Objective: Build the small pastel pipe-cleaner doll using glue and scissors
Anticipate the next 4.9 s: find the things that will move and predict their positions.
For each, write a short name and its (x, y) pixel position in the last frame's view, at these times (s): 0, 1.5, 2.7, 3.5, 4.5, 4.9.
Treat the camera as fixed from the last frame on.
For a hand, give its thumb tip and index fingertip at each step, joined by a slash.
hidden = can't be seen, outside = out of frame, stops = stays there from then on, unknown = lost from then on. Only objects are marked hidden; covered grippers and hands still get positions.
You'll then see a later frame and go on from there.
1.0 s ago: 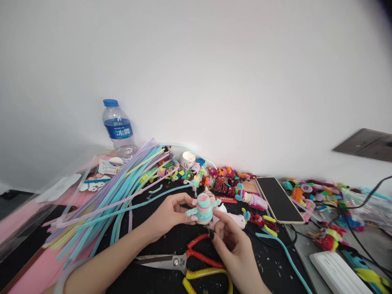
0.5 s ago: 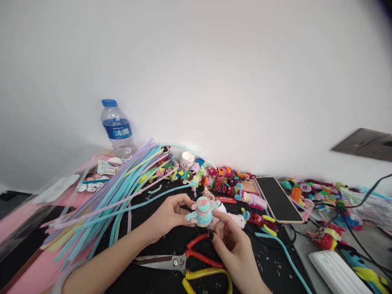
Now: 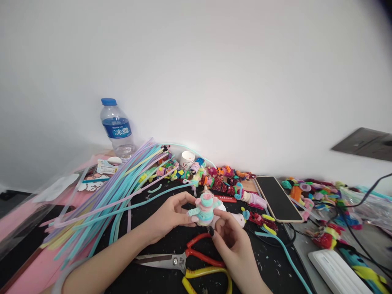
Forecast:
pastel pipe-cleaner doll: (206, 209) (191, 181) (204, 201) (206, 207) (203, 204) (206, 207)
short lavender pipe cleaner: hidden (194, 215) (210, 216) (209, 218) stops
left hand: (200, 220)/(197, 206) (185, 192)/(188, 184) (200, 213)/(200, 194) (204, 222)/(203, 201) (202, 217)/(202, 198) (203, 222)/(203, 200)
right hand: (213, 230)/(211, 214) (211, 222)/(200, 210) (221, 225)/(216, 224) (219, 227)/(213, 231) (217, 228)/(212, 228) (220, 225)/(215, 230)

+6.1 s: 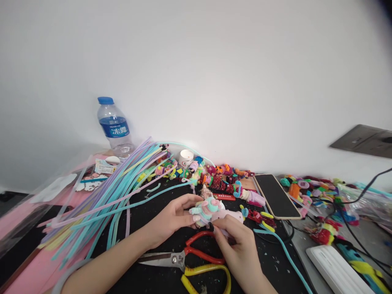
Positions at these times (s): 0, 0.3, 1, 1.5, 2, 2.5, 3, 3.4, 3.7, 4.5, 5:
pastel pipe-cleaner doll: (206, 211) (206, 211) (205, 209) (202, 209) (204, 205) (202, 198) (201, 198) (201, 199) (201, 201) (202, 209) (202, 215)
short lavender pipe cleaner: (208, 222) (207, 222) (208, 220) (209, 219) (210, 219) (212, 213) (210, 214) (209, 214) (209, 216) (208, 220) (206, 225)
left hand: (201, 218)/(205, 202) (201, 218)/(205, 203) (199, 213)/(202, 201) (193, 214)/(200, 198) (193, 209)/(199, 196) (191, 201)/(197, 192) (193, 206)/(195, 193) (193, 206)/(196, 195) (192, 206)/(196, 195) (193, 212)/(202, 199) (192, 217)/(203, 206)
right hand: (216, 226)/(211, 233) (216, 227)/(211, 235) (216, 224)/(213, 231) (217, 222)/(212, 226) (219, 223)/(214, 227) (221, 220)/(217, 225) (221, 223)/(216, 228) (220, 223)/(214, 227) (219, 225)/(214, 229) (215, 220)/(213, 227) (214, 222)/(214, 232)

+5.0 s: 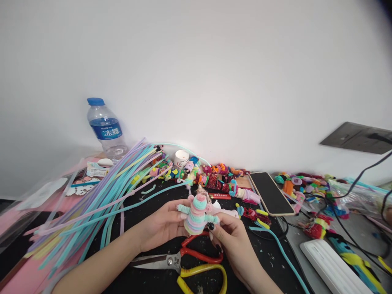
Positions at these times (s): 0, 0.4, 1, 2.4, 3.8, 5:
right hand: (208, 222)/(209, 232) (208, 225)/(211, 236) (209, 224)/(209, 227) (208, 224)/(215, 237) (208, 220)/(213, 235) (209, 219)/(213, 232)

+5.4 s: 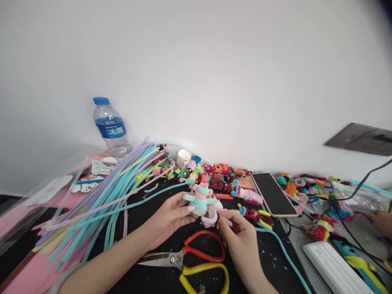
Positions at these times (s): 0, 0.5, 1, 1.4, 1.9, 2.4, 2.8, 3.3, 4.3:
pastel pipe-cleaner doll: (200, 199) (187, 181) (183, 177) (183, 179) (184, 181) (192, 191) stops
short lavender pipe cleaner: (211, 220) (209, 227) (191, 234) (198, 232) stops
pale pink glue gun: (216, 211) (216, 211) (216, 211) (215, 212) (230, 210) (224, 219) stops
left hand: (195, 206)/(198, 197) (183, 191)/(184, 183) (180, 187)/(179, 181) (180, 189)/(179, 181) (184, 192)/(179, 179) (192, 204)/(186, 188) stops
right hand: (217, 216)/(214, 217) (218, 220)/(208, 218) (197, 235)/(188, 211) (228, 221)/(218, 200) (226, 215)/(222, 206) (218, 224)/(219, 226) (218, 222)/(221, 227) (217, 223)/(223, 230) (218, 222)/(224, 230)

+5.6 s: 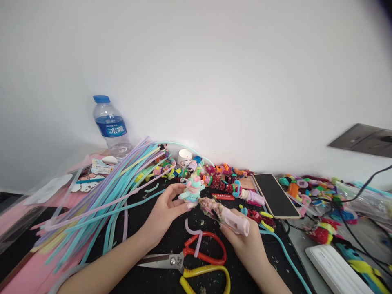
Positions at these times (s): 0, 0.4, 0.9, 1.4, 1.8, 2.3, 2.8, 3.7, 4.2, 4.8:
pastel pipe-cleaner doll: (192, 190) (193, 189) (193, 190) (192, 190) (194, 190) (193, 191) (194, 191) (186, 181) (186, 182) (191, 189)
short lavender pipe cleaner: (199, 233) (199, 233) (199, 233) (199, 233) (199, 233) (199, 233) (199, 233) (199, 233) (197, 237) (208, 233)
pale pink glue gun: (228, 216) (230, 215) (231, 216) (232, 216) (232, 214) (233, 214) (234, 214) (217, 216) stops
left hand: (193, 204)/(187, 189) (192, 202)/(188, 187) (189, 200)/(189, 186) (189, 200)/(190, 186) (189, 201)/(191, 188) (189, 201)/(192, 191) (189, 201)/(192, 192) (182, 192)/(182, 185) (183, 193)/(184, 184) (189, 200)/(189, 185)
right hand: (221, 222)/(233, 233) (222, 222)/(232, 231) (223, 221)/(226, 226) (223, 221)/(223, 221) (224, 220)/(220, 214) (224, 220)/(221, 216) (224, 219)/(221, 216) (229, 225)/(220, 202) (203, 241)/(197, 238) (215, 231)/(208, 233)

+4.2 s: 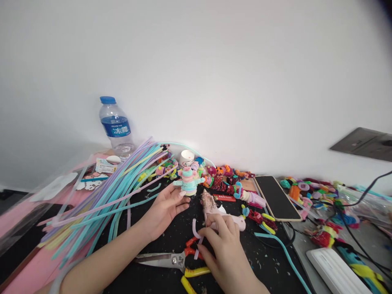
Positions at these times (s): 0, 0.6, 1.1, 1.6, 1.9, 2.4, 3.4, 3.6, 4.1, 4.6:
pastel pipe-cleaner doll: (189, 182) (193, 190) (197, 197) (199, 198) (200, 202) (204, 205) (207, 210) (208, 211) stops
short lavender pipe cleaner: (199, 237) (210, 233) (210, 237) (208, 239) (206, 239) (212, 227) (215, 222) stops
left hand: (186, 193)/(186, 185) (192, 200)/(191, 185) (197, 209)/(196, 191) (199, 211)/(199, 194) (200, 213)/(198, 192) (202, 218)/(201, 195) (204, 223)/(204, 199) (204, 223)/(205, 200) stops
right hand: (205, 241)/(199, 238) (217, 231)/(210, 233) (210, 237)/(213, 241) (216, 228)/(209, 233) (213, 231)/(216, 235) (217, 223)/(218, 234) (221, 219)/(222, 230) stops

